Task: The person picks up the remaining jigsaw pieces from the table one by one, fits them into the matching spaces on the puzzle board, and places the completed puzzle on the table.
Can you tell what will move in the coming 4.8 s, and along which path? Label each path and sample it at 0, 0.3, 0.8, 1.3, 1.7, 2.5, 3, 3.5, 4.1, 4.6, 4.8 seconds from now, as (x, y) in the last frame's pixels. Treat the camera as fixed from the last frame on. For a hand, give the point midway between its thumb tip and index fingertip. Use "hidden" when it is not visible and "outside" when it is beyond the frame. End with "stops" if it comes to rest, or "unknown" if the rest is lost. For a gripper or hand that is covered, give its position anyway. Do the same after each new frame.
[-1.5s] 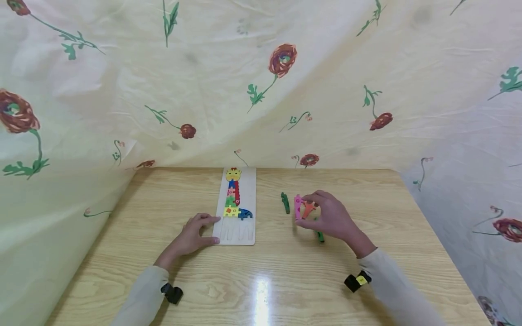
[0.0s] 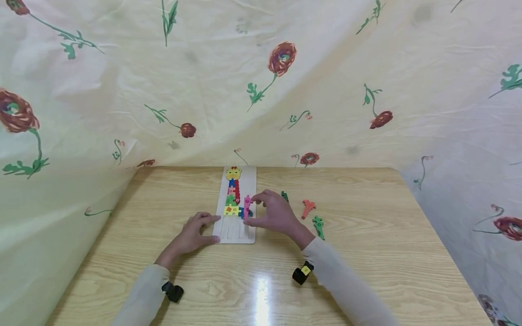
pink giraffe leg puzzle piece: (247, 207) (238, 212) (230, 216) (227, 219) (225, 222) stops
right hand: (256, 213) (247, 216) (238, 219) (235, 222) (234, 224) (234, 227) (234, 228) (233, 227) (247, 212) (276, 206) (290, 205)

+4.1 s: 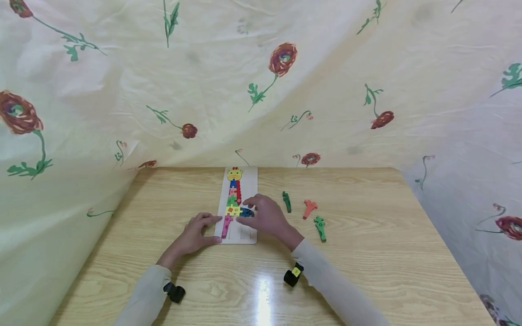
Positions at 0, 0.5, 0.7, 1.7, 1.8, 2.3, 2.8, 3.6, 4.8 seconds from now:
light green giraffe leg puzzle piece: (321, 228) (321, 228) (321, 228) (321, 228) (321, 228) (321, 228) (320, 227) (320, 225) (297, 209)
right hand: (248, 213) (277, 206) (292, 205) (327, 220) (328, 222) (330, 229) (329, 231) (328, 229) (307, 213)

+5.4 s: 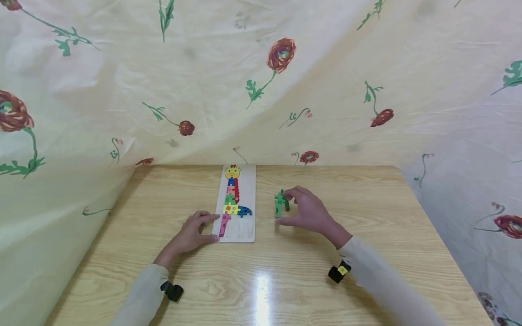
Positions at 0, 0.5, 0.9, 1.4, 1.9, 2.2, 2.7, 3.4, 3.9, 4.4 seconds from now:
light green giraffe leg puzzle piece: (279, 205) (264, 204) (252, 205) (240, 213) (234, 217) (232, 219) (231, 221) stops
right hand: (288, 209) (272, 208) (260, 209) (248, 215) (243, 220) (241, 222) (240, 225) (240, 226) (239, 224) (255, 212)

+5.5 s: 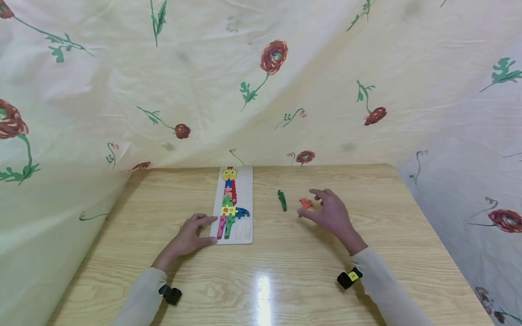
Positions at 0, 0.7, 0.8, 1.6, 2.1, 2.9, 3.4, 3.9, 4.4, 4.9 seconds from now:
orange giraffe leg puzzle piece: (305, 205) (305, 205) (305, 205) (304, 206) (305, 205) (306, 204) (303, 202) (295, 200) (285, 202) (269, 204)
right hand: (313, 203) (315, 209) (315, 209) (314, 211) (315, 211) (317, 210) (314, 208) (306, 206) (295, 207) (279, 211)

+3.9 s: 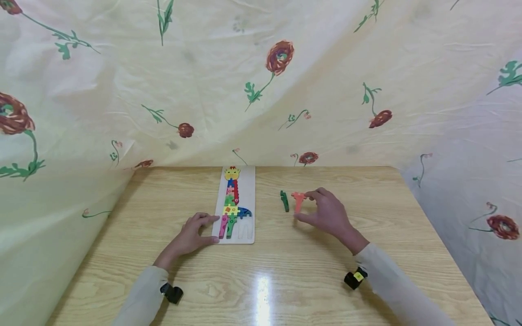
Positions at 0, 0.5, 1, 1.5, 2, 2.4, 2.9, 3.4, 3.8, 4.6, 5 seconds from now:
orange giraffe leg puzzle piece: (299, 201) (288, 203) (272, 205) (258, 210) (249, 214) (244, 218) (242, 223) stops
right hand: (309, 207) (298, 208) (281, 211) (268, 215) (258, 219) (253, 222) (251, 227) (250, 228) (250, 229) (253, 225) (264, 214)

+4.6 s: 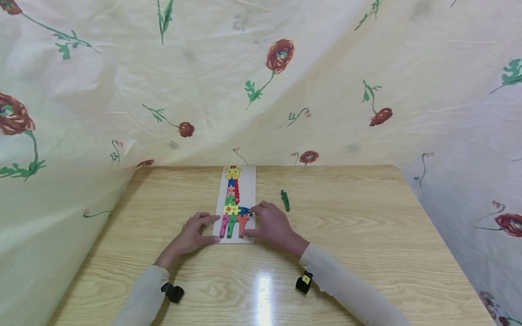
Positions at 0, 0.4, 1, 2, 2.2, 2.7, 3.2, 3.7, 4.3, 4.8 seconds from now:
right hand: (254, 224) (265, 213) (288, 201) (294, 199) (294, 201) (293, 202) (293, 202) (294, 201) (293, 200) (285, 205)

